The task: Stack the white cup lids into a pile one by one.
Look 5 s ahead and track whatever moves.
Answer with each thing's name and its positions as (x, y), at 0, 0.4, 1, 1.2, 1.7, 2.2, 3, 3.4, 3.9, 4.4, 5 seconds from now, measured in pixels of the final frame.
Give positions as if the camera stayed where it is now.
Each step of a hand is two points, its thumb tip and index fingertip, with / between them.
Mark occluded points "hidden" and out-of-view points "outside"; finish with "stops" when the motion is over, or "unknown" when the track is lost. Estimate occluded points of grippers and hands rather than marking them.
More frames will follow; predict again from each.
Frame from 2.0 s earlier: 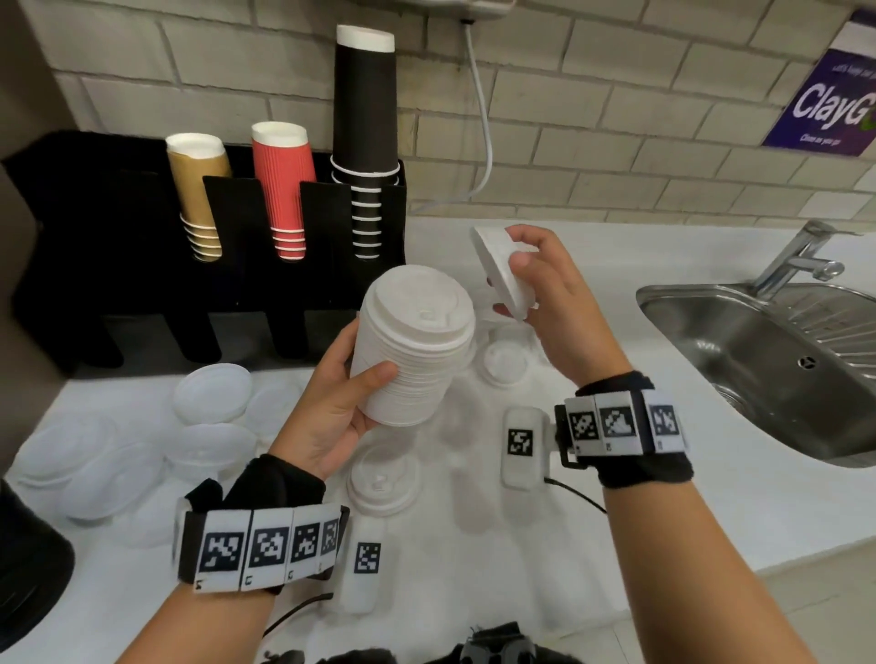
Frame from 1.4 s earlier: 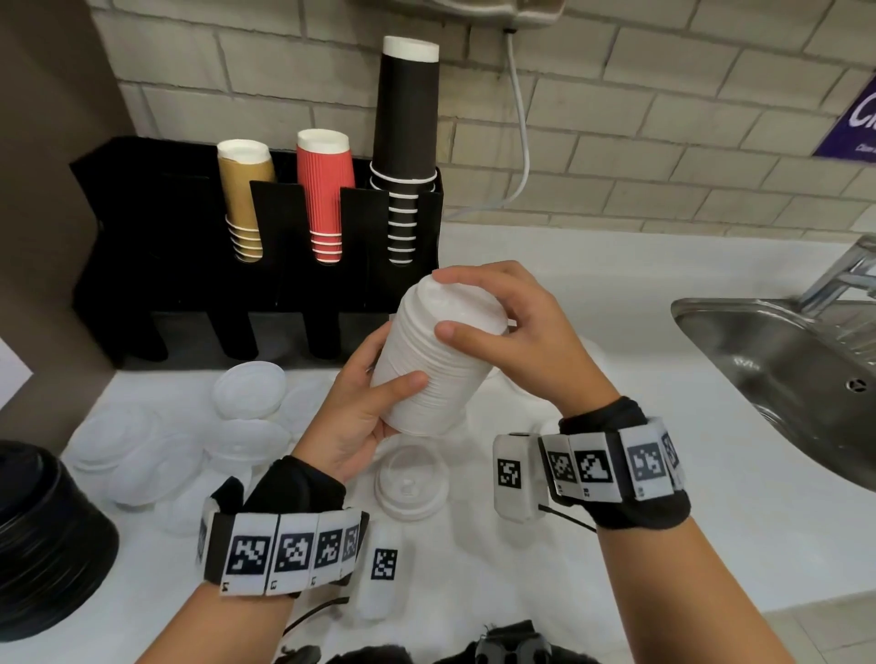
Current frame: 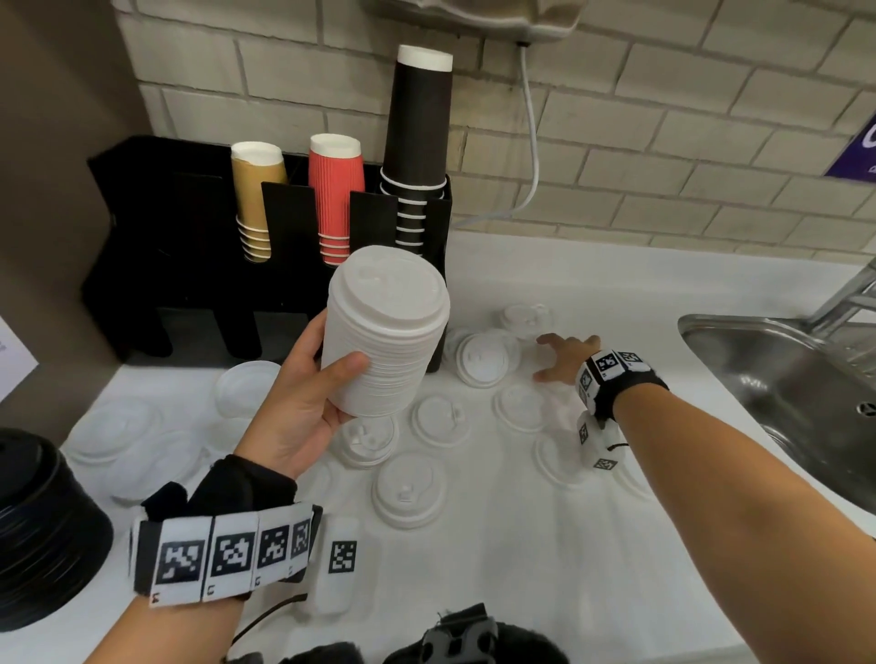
tall stack of white lids: (383, 333) (402, 342) (408, 353) (409, 357) (406, 357) (369, 308) (353, 317) (368, 318) (359, 320) (369, 318) (397, 344)
white cup lid: (558, 361) (528, 312) (441, 307) (439, 307) (426, 309) hidden hidden hidden hidden hidden hidden
white cup lid: (486, 357) (486, 357) (486, 357) (486, 357) (486, 357) (486, 357) (511, 334) (502, 344) (501, 343) (501, 341) (445, 266)
left hand: (366, 360)/(361, 299) (387, 365)/(379, 307) (397, 370)/(388, 320) (401, 377)/(393, 321) (404, 374)/(393, 321) (349, 335)/(344, 282) (334, 341)/(332, 288) (349, 341)/(343, 291) (341, 346)/(335, 294) (349, 343)/(343, 291) (383, 366)/(375, 314)
right hand: (533, 375)/(543, 338) (523, 300)/(525, 289) (447, 318)/(445, 283) (432, 328)/(432, 284) (413, 337)/(413, 291) (556, 270)/(544, 265) (505, 355)/(513, 326) (493, 369)/(504, 315) (521, 377)/(509, 316) (497, 355)/(486, 318) (470, 286)/(460, 234)

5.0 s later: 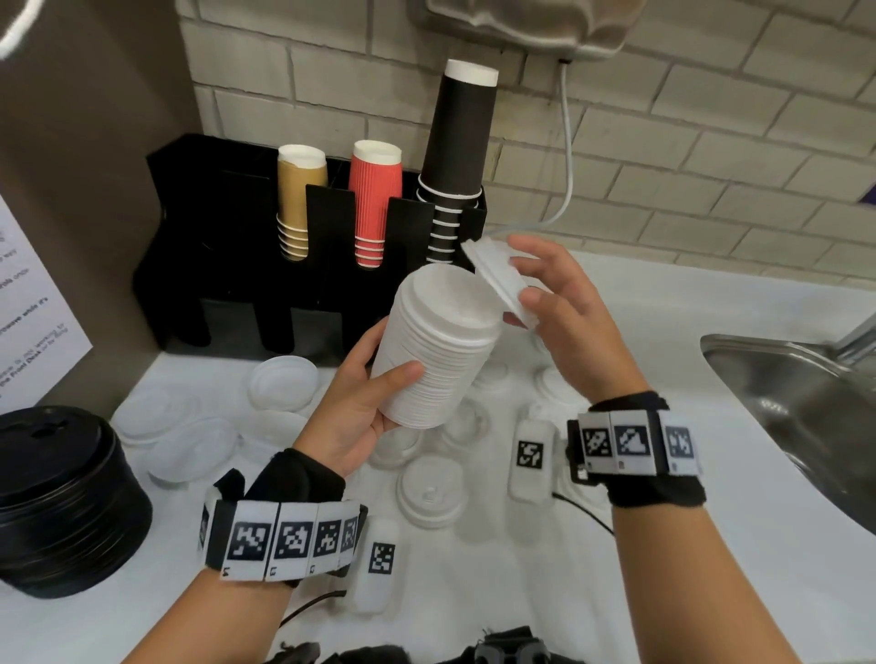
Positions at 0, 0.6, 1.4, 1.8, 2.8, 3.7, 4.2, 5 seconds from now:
tall stack of white lids: (435, 348) (430, 356) (405, 288) (397, 290) (406, 318) (421, 371) (381, 321) (215, 234)
white cup lid: (500, 278) (462, 305) hidden hidden hidden hidden hidden hidden
white cup lid: hidden hidden hidden (560, 337) (537, 260) (445, 317) hidden hidden
left hand: (425, 369)/(412, 318) (420, 374)/(406, 320) (393, 316)/(375, 268) (390, 313)/(366, 271) (399, 341)/(380, 298) (406, 394)/(393, 336) (360, 349)/(349, 300) (178, 256)/(197, 220)
right hand: (514, 297)/(504, 246) (456, 328)/(450, 283) (574, 321)/(575, 312) (572, 320)/(571, 315) (544, 263)/(535, 237) (441, 345)/(436, 307) (491, 285)/(471, 275) (249, 515)/(194, 469)

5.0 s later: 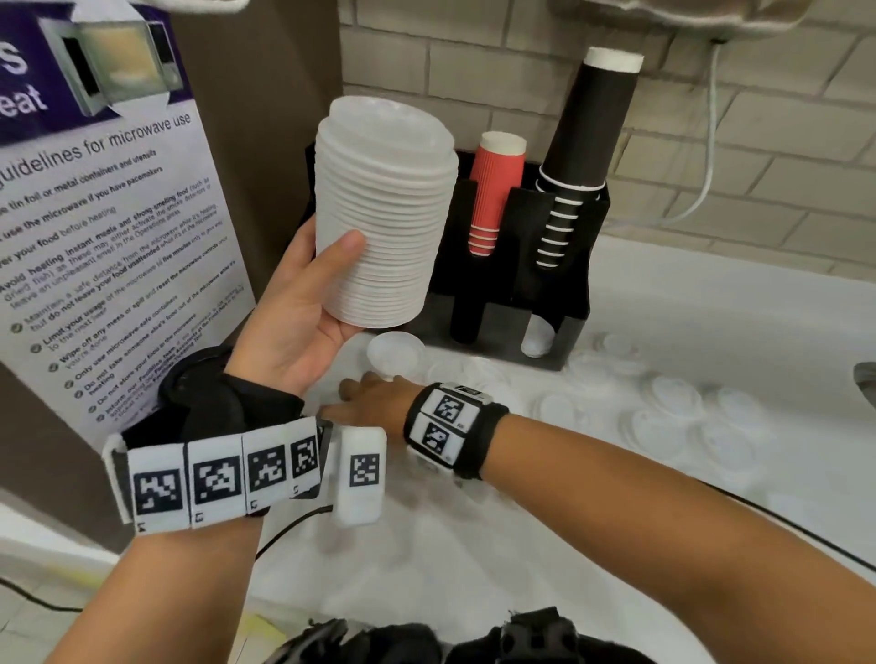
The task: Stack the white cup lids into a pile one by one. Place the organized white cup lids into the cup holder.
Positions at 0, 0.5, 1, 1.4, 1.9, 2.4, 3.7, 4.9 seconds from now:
tall stack of white lids: (382, 212) (343, 201) (350, 202) (381, 223) (400, 274) (368, 267) (323, 365) (267, 340)
white cup lid: hidden (320, 388) (375, 377) hidden hidden hidden hidden hidden
left hand: (366, 227)/(360, 201) (330, 218)/(324, 190) (340, 222)/(331, 194) (368, 250)/(361, 219) (401, 295)/(340, 245) (382, 264)/(344, 201) (294, 239)/(302, 250) (279, 236)/(301, 233)
right hand: (363, 466)/(321, 418) (329, 408)/(306, 366) (389, 403)/(363, 386) (421, 310)/(419, 236) (425, 333)/(411, 270) (393, 325)/(390, 263) (341, 394)/(344, 337) (375, 317)/(386, 278)

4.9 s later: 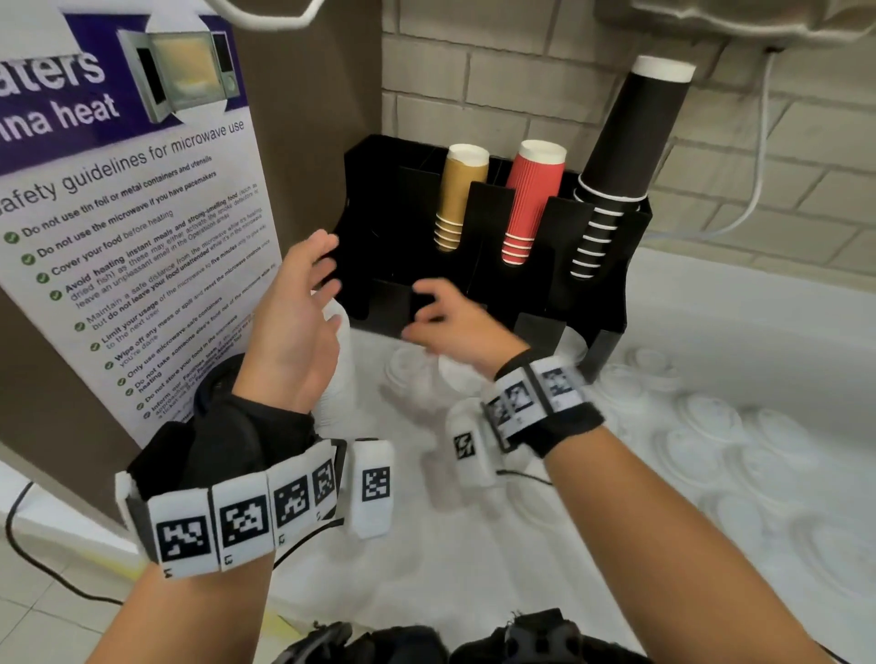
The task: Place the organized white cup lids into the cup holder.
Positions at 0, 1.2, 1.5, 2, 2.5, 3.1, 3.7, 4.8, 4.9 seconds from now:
short stack of small white lids: (571, 345) (568, 352) (568, 347) (503, 278) (434, 335) (428, 352) (437, 355) stops
small white cup lid: hidden hidden hidden hidden hidden (520, 382) (492, 353) (453, 363) hidden
left hand: (324, 241)/(343, 239) (413, 302)/(440, 302) (409, 302)/(437, 302) (474, 305)/(450, 279) (456, 323)/(454, 276) (442, 327)/(442, 305) (476, 332)/(468, 320) (435, 307)/(465, 321) (444, 315)/(456, 321)
right hand: (410, 323)/(421, 285) (571, 330)/(582, 312) (564, 329)/(571, 310) (529, 270)/(515, 252) (448, 355)/(453, 305) (506, 377)/(520, 368) (513, 316)/(485, 321) (435, 367)/(439, 319) (447, 350)/(451, 324)

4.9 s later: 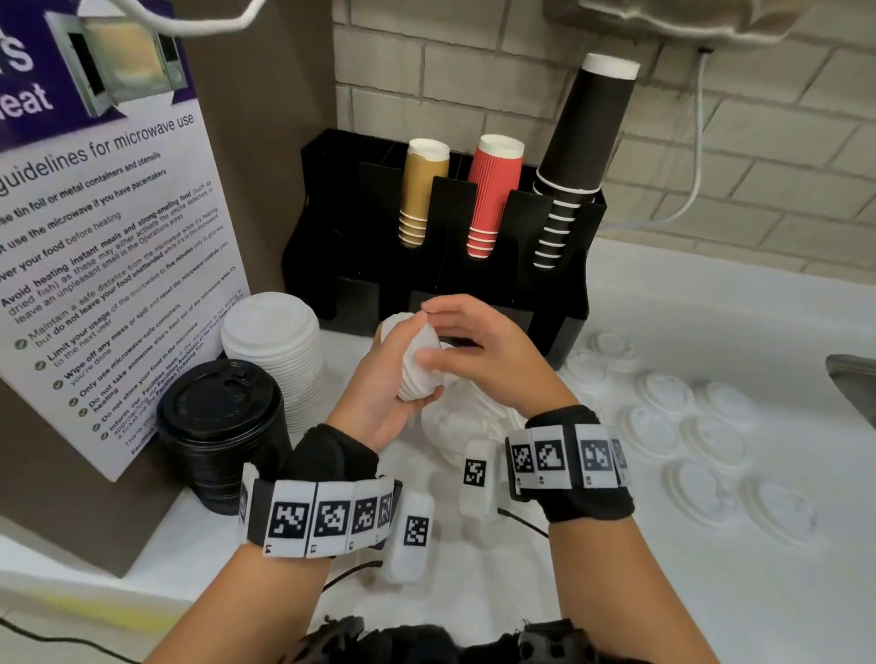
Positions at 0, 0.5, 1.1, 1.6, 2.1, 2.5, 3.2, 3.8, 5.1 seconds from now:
short stack of small white lids: (412, 356) (397, 348) (409, 352) (422, 351) (381, 341) (395, 345) (406, 354) (358, 302) (393, 328)
small white cup lid: hidden (487, 386) (436, 354) (436, 348) hidden hidden hidden hidden hidden
small white cup lid: hidden hidden hidden hidden (435, 414) (430, 381) (424, 353) hidden hidden
small white cup lid: hidden hidden hidden hidden hidden hidden hidden (430, 365) (440, 335)
left hand: (418, 311)/(429, 317) (403, 312)/(399, 311) (429, 312)/(437, 311) (410, 297)/(436, 304) (398, 311)/(387, 302) (431, 340)/(398, 324) (409, 305)/(419, 306) (369, 264)/(352, 258) (402, 291)/(408, 285)
right hand: (423, 345)/(425, 320) (467, 390)/(465, 376) (424, 372)/(426, 312) (430, 364)/(426, 307) (431, 389)/(441, 395) (445, 372)/(437, 358) (417, 360)/(417, 309) (427, 339)/(402, 340) (431, 320)/(435, 297)

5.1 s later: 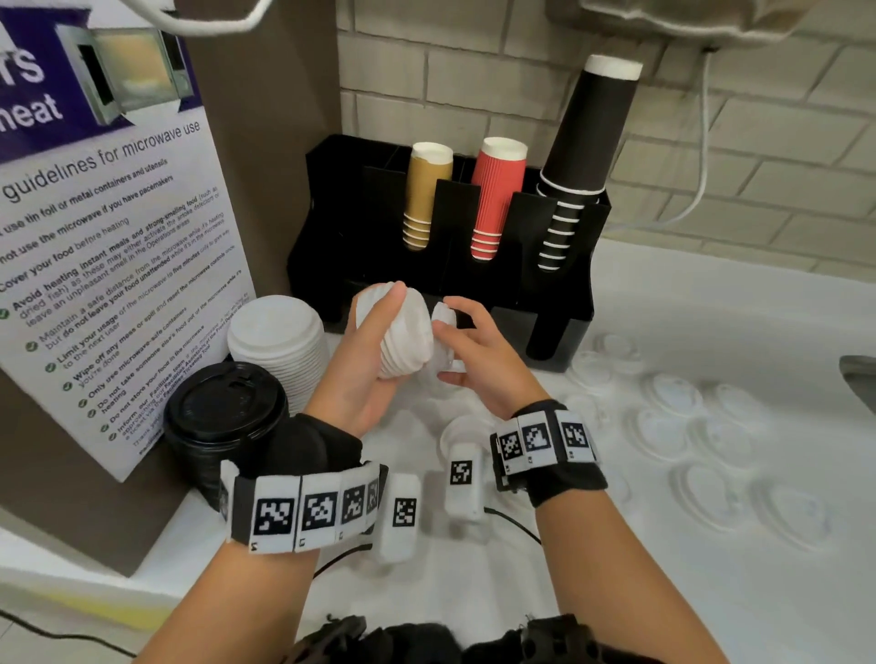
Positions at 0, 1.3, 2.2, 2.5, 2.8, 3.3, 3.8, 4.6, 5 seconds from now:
short stack of small white lids: (396, 330) (387, 332) (421, 360) (423, 358) (433, 362) (441, 359) (445, 369) (415, 349) (411, 364)
small white cup lid: hidden (443, 373) (449, 373) (452, 363) (477, 365) (470, 361) (472, 369) hidden hidden
left hand: (404, 293)/(411, 287) (402, 297)/(380, 291) (454, 338)/(426, 323) (449, 329)/(423, 316) (456, 335)/(445, 323) (472, 330)/(452, 313) (466, 358)/(457, 321) (439, 329)/(409, 305) (438, 345)/(417, 323)
right hand: (434, 321)/(439, 299) (437, 330)/(426, 343) (469, 338)/(459, 330) (436, 394)/(453, 329) (458, 391)/(472, 320) (449, 390)/(461, 315) (453, 400)/(460, 324) (445, 411)/(461, 411) (476, 468)/(474, 462)

